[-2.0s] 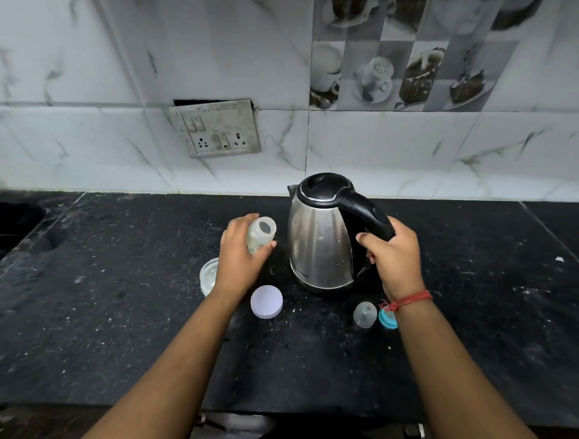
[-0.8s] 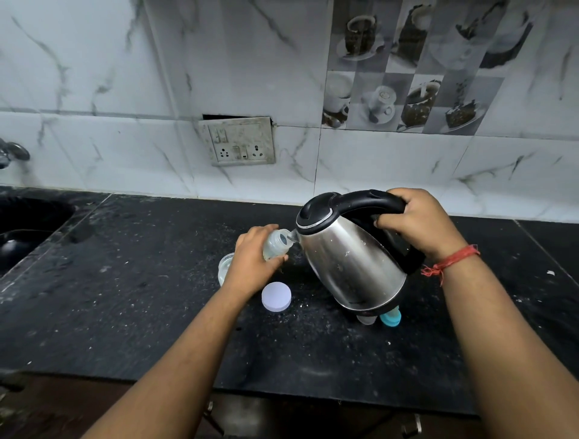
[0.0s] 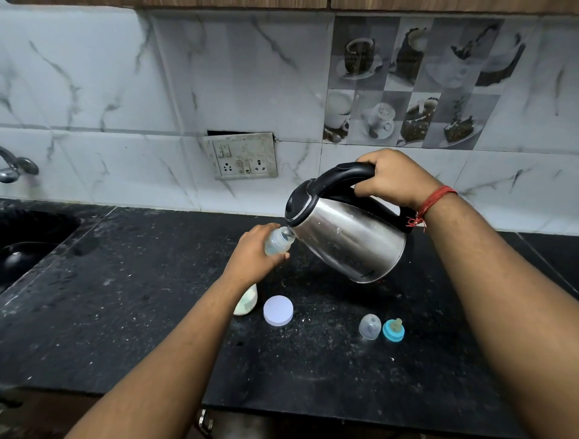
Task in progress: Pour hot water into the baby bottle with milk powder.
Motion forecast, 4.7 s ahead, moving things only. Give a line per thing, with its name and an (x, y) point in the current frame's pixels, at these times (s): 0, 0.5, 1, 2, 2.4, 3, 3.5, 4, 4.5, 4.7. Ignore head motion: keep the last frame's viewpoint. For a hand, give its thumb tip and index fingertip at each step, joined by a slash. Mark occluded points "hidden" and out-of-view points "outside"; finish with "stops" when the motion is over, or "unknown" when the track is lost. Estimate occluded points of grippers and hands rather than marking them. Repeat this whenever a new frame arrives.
steel electric kettle with black handle: (346, 231) (350, 211) (347, 201) (350, 196) (350, 195) (351, 195) (350, 194) (349, 193) stops
clear plastic baby bottle: (278, 243) (279, 235) (276, 229) (280, 229) stops
left hand: (289, 256)/(280, 228) (290, 248)/(281, 219) (286, 241)/(277, 214) (291, 239)/(283, 215) stops
right hand: (357, 191)/(358, 186) (352, 170)/(356, 165) (341, 160)/(341, 153) (337, 157)/(333, 151) (336, 154)/(332, 148) (336, 153)/(327, 147) (334, 153)/(326, 147) (332, 154)/(325, 149) (330, 151)/(325, 147) (328, 150)/(322, 146)

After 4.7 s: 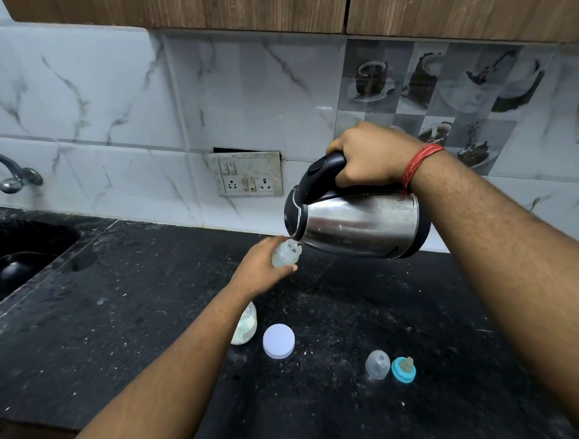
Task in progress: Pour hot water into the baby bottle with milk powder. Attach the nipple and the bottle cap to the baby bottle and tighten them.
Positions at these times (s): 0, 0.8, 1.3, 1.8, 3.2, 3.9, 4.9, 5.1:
steel electric kettle with black handle: (357, 221) (359, 219) (359, 222) (365, 243) (325, 290) (329, 288) (325, 278) (325, 278)
clear plastic baby bottle: (285, 255) (286, 254) (288, 255) (290, 262) (285, 294) (307, 311) (348, 349) (347, 349)
left hand: (297, 266)/(289, 239) (297, 265)/(290, 238) (299, 266)/(292, 239) (304, 271)/(297, 248) (298, 300)/(291, 277) (319, 322)/(313, 295) (361, 364)/(357, 335) (360, 364)/(356, 335)
right hand: (338, 178)/(331, 173) (337, 176)/(331, 172) (339, 179)/(333, 175) (371, 200)/(371, 195) (362, 290)/(360, 278) (374, 305)/(378, 285) (402, 381)/(408, 350) (399, 378)/(405, 357)

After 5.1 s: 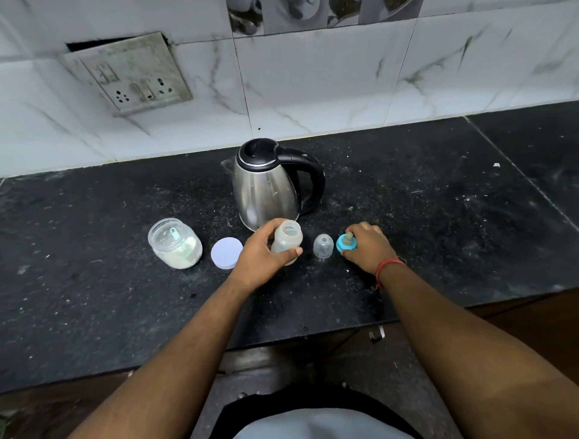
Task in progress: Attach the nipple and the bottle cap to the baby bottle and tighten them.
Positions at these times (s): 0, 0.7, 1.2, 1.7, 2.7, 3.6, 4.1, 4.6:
clear plastic baby bottle: (286, 241) (282, 230) (268, 222) (259, 220) (262, 208) stops
bottle nipple with blue screw ring: (346, 242) (320, 196) (268, 196) (247, 192) (241, 172) (237, 166) (232, 165) (240, 166)
left hand: (300, 250)/(293, 226) (295, 239)/(289, 215) (283, 230)/(274, 204) (275, 223)/(268, 198) (272, 210)/(268, 185) (272, 205)/(266, 179) stops
right hand: (344, 251)/(348, 233) (320, 209)/(324, 195) (280, 214)/(272, 191) (267, 212)/(254, 188) (256, 197)/(258, 172) (257, 193)/(256, 166) (253, 192)/(253, 161) (248, 192)/(259, 170)

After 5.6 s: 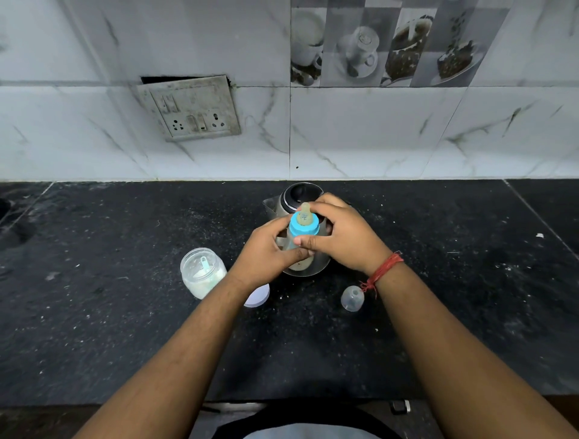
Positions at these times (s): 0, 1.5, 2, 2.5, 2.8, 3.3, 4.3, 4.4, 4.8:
clear plastic baby bottle: (301, 249) (300, 248) (303, 251) (299, 247) (299, 246) (304, 286) (308, 291) (308, 290) (301, 291)
bottle nipple with blue screw ring: (304, 223) (305, 221) (310, 224) (307, 222) (310, 222) (310, 268) (314, 270) (314, 269) (306, 274)
left hand: (311, 250)/(307, 220) (309, 249)/(307, 219) (318, 252)/(315, 223) (314, 247)/(311, 224) (306, 235)/(302, 226) (320, 291)/(309, 265) (320, 292)/(316, 269) (320, 289)/(314, 269) (317, 297)/(305, 274)
right hand: (294, 239)/(297, 208) (285, 238)/(302, 213) (292, 237)/(312, 218) (294, 231)/(302, 213) (292, 225)/(308, 214) (347, 260)/(354, 255) (302, 283)/(310, 265) (301, 280)/(310, 263) (332, 284)/(343, 261)

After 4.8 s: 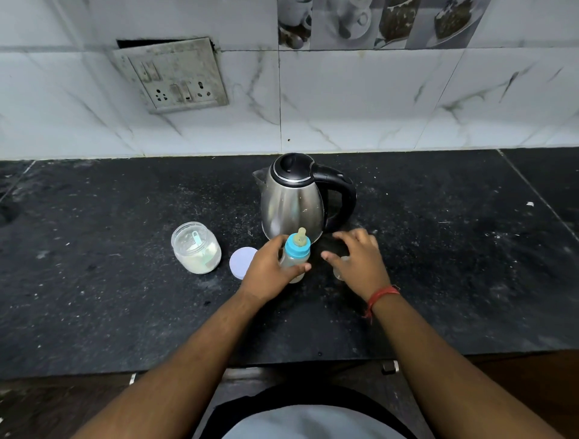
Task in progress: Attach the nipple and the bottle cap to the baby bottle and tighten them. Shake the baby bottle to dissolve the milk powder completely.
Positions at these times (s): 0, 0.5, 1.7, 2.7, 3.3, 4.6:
clear plastic baby bottle: (293, 262) (290, 265) (295, 254) (302, 251) (319, 240) (361, 170)
bottle nipple with blue screw ring: (298, 244) (296, 249) (302, 232) (310, 222) (332, 206) (398, 148)
clear dome bottle cap: (341, 269) (338, 245) (306, 222) (312, 210) (339, 196) (419, 142)
left hand: (309, 267)/(297, 244) (306, 270)/(294, 246) (309, 254)/(306, 231) (322, 243)/(315, 233) (288, 196)/(266, 161) (269, 175)/(245, 137)
right hand: (323, 254)/(335, 232) (328, 249)/(341, 228) (301, 236)/(297, 206) (297, 255)/(320, 187) (303, 238)/(339, 173) (354, 162)/(419, 128)

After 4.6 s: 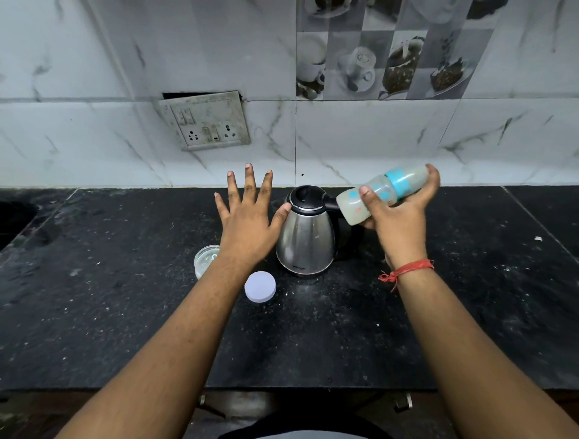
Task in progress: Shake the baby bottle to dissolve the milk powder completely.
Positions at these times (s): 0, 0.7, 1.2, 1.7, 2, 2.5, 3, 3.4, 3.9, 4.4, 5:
clear plastic baby bottle: (367, 200) (348, 209) (349, 203) (347, 203) (359, 192) (342, 210) (336, 222) (339, 219) (347, 199) (347, 200) (336, 208)
bottle nipple with blue screw ring: (400, 182) (373, 181) (373, 175) (370, 175) (391, 168) (362, 180) (346, 189) (351, 188) (371, 170) (372, 172) (355, 178)
clear dome bottle cap: (414, 177) (384, 172) (385, 164) (381, 164) (405, 158) (371, 167) (351, 175) (357, 173) (383, 158) (384, 158) (364, 163)
left hand: (286, 204)/(267, 171) (291, 196)/(271, 166) (290, 195)/(269, 166) (288, 194)/(268, 165) (286, 194)/(266, 166) (287, 195)/(269, 166) (286, 194)/(267, 166) (287, 192)/(267, 164) (286, 190)/(265, 163) stops
right hand: (361, 193)/(418, 165) (343, 198)/(391, 156) (344, 194)/(391, 151) (342, 194)/(390, 149) (354, 186)/(410, 146) (333, 203)/(375, 153) (328, 214)/(357, 160) (328, 215)/(357, 161) (342, 191)/(388, 143) (341, 187)/(391, 146) (327, 198)/(368, 149)

